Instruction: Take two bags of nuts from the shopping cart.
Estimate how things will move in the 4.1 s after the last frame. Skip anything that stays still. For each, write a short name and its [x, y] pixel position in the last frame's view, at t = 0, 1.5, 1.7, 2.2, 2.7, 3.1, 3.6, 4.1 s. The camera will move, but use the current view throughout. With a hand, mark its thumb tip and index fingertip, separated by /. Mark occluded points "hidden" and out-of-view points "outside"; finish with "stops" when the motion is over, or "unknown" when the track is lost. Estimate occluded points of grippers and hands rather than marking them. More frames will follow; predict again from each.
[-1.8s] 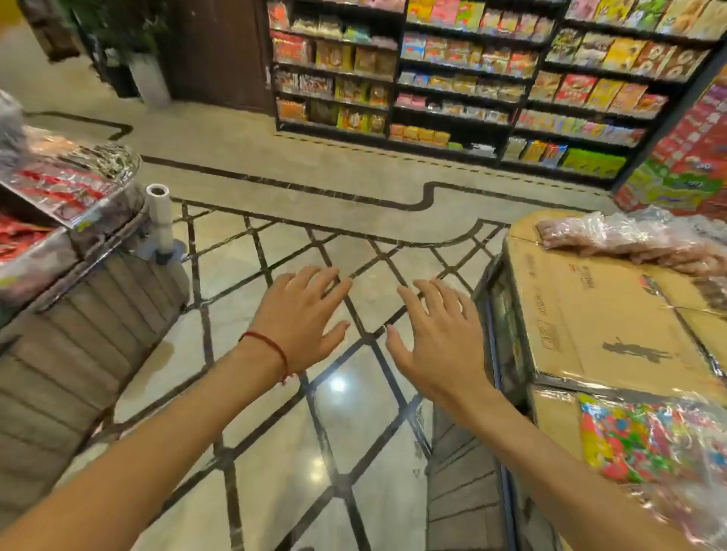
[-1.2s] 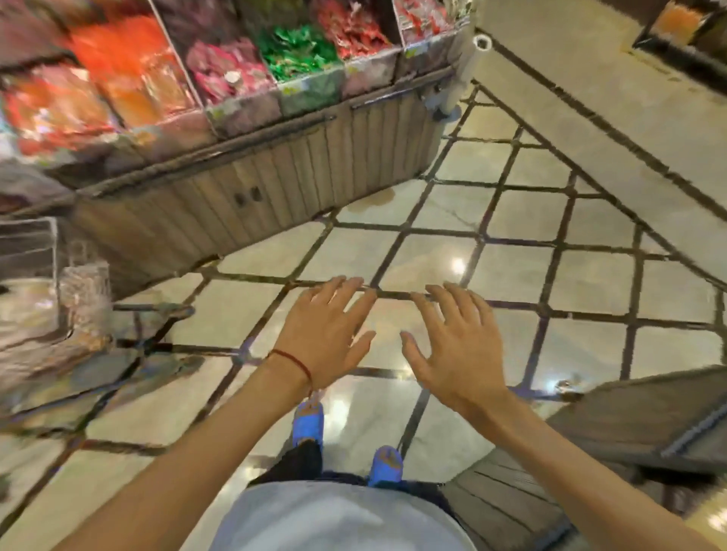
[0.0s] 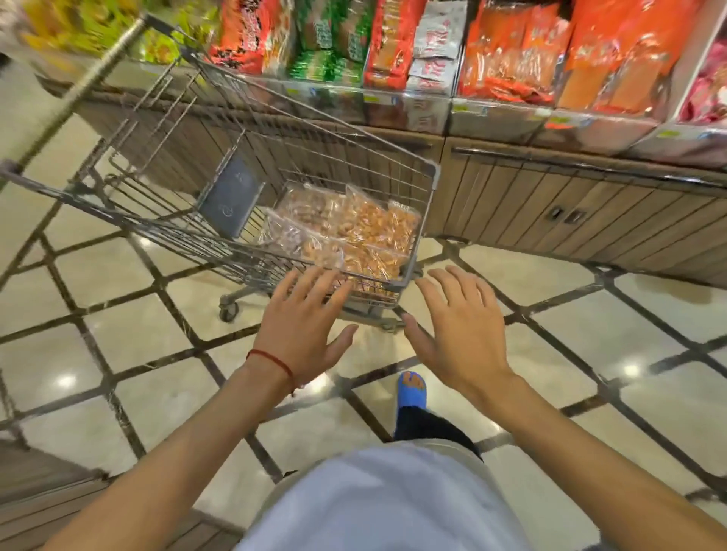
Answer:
clear zip bag of almonds: [383, 267] [377, 266] [374, 262] [371, 259] [370, 258] [374, 244] [396, 233] [400, 234]
left hand: [355, 325]/[343, 286] [334, 234]/[337, 231] [330, 242]/[337, 235] [328, 246]/[333, 238] [330, 248]/[332, 243] [330, 246]/[334, 239] [358, 267]/[343, 265] [357, 255]/[348, 256]
right hand: [409, 312]/[425, 285] [371, 252]/[391, 267] [367, 247]/[391, 264] [360, 261]/[377, 260] [357, 261]/[371, 260] [363, 242]/[373, 247] [388, 233]/[406, 237] [391, 233]/[406, 235]

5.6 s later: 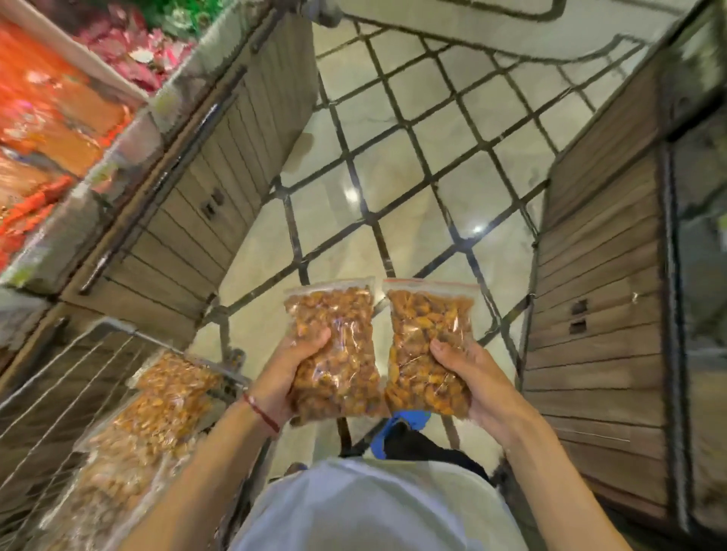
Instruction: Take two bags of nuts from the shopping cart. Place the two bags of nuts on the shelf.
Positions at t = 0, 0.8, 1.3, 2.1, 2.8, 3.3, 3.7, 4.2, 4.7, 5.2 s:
clear zip bag of almonds: [429, 349] [645, 135] [705, 44] outside outside outside outside outside outside outside
clear zip bag of almonds: [334, 352] [539, 134] [612, 50] outside outside outside outside outside outside outside
left hand: [339, 335]/[341, 325] [554, 122]/[555, 116] [636, 32]/[629, 36] outside outside outside outside outside outside outside
right hand: [430, 347]/[424, 332] [634, 145]/[629, 152] [691, 61]/[692, 68] outside outside outside outside outside outside outside

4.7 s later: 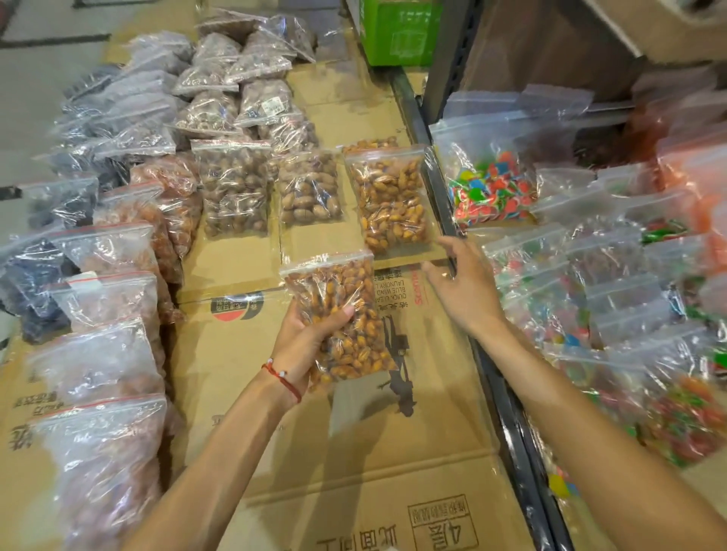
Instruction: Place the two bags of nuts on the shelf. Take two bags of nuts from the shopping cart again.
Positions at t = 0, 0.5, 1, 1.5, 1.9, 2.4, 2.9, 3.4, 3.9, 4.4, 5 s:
clear zip bag of almonds: [340, 317] [384, 330] [395, 242] [394, 242] [394, 250] [397, 250] [397, 250] hidden hidden hidden hidden
left hand: [357, 314]/[336, 289] [409, 335]/[390, 309] [415, 247]/[392, 233] [411, 246]/[371, 240] [409, 292]/[372, 259] [465, 420]/[457, 357] outside/[704, 536] outside outside outside outside
right hand: [425, 261]/[435, 240] [479, 360]/[485, 325] [491, 365]/[501, 322] [484, 365]/[493, 324] [481, 366]/[493, 325] [554, 430]/[575, 388] outside outside outside outside outside

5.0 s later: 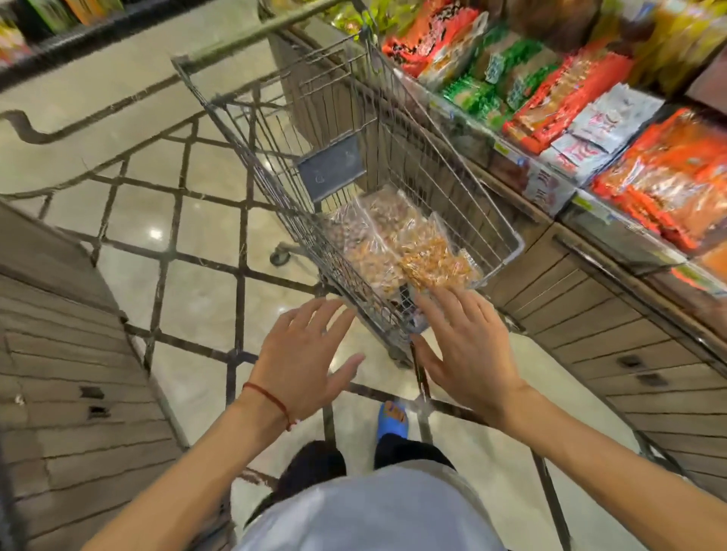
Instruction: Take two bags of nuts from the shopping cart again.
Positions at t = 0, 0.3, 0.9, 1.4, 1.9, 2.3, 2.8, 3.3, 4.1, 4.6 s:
clear zip bag of almonds: [429, 259] [429, 259] [429, 259] [429, 259] [429, 259] [432, 253] [435, 257] [431, 256] [405, 244] [404, 237]
left hand: [358, 356]/[347, 314] [350, 271]/[351, 241] [356, 188]/[378, 176] [401, 202]/[412, 195] [415, 239]/[422, 232] [426, 258]/[421, 249] [439, 268]/[427, 256] [432, 255]/[427, 245] [398, 239]/[407, 237] [415, 226]/[409, 232]
right hand: [419, 332]/[430, 295] [400, 268]/[417, 242] [391, 230]/[424, 220] [426, 233]/[447, 237] [431, 255]/[445, 260] [436, 267]/[452, 272] [438, 271]/[452, 276] [435, 268]/[453, 271] [439, 268]/[459, 272] [441, 273]/[464, 285]

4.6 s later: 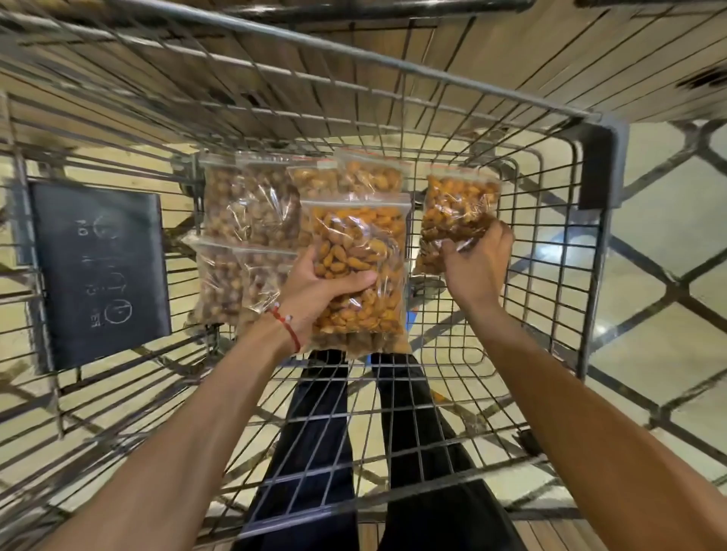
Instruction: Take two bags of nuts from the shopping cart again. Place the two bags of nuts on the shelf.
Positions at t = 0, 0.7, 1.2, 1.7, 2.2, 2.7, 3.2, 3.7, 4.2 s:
clear zip bag of almonds: [357, 267] [353, 262] [347, 274] [347, 291] [336, 329] [325, 452] outside outside outside
clear zip bag of almonds: [457, 219] [450, 219] [443, 224] [440, 253] [468, 322] outside outside outside outside
left hand: [383, 279]/[352, 246] [374, 275]/[343, 244] [367, 288]/[345, 259] [371, 306]/[348, 274] [359, 382]/[337, 329] outside/[319, 473] outside outside outside
right hand: [444, 242]/[484, 223] [433, 242]/[468, 228] [437, 251]/[465, 238] [420, 277]/[438, 264] [453, 360]/[457, 317] outside/[521, 516] outside outside outside

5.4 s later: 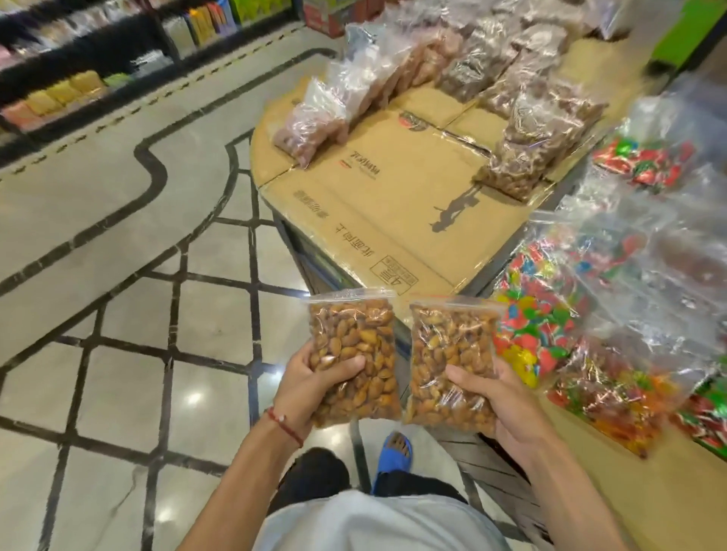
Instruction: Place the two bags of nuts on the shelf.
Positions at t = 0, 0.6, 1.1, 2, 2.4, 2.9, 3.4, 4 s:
clear zip bag of almonds: [353, 358] [411, 186] [461, 157] [506, 150] [497, 150] [495, 123] stops
clear zip bag of almonds: [453, 364] [472, 271] [482, 251] [502, 248] [492, 246] [467, 237] [473, 201] [472, 206]
left hand: [368, 369]/[350, 336] [419, 223]/[420, 219] [468, 197]/[470, 191] [508, 176]/[494, 158] [501, 170]/[480, 159] [428, 190]/[433, 171] [395, 209]/[398, 194] [392, 235]/[400, 216]
right hand: [445, 372]/[451, 342] [464, 259]/[484, 266] [475, 232]/[495, 249] [499, 238]/[514, 245] [487, 236]/[505, 241] [466, 229]/[473, 229] [466, 197]/[479, 195] [470, 222]/[504, 217]

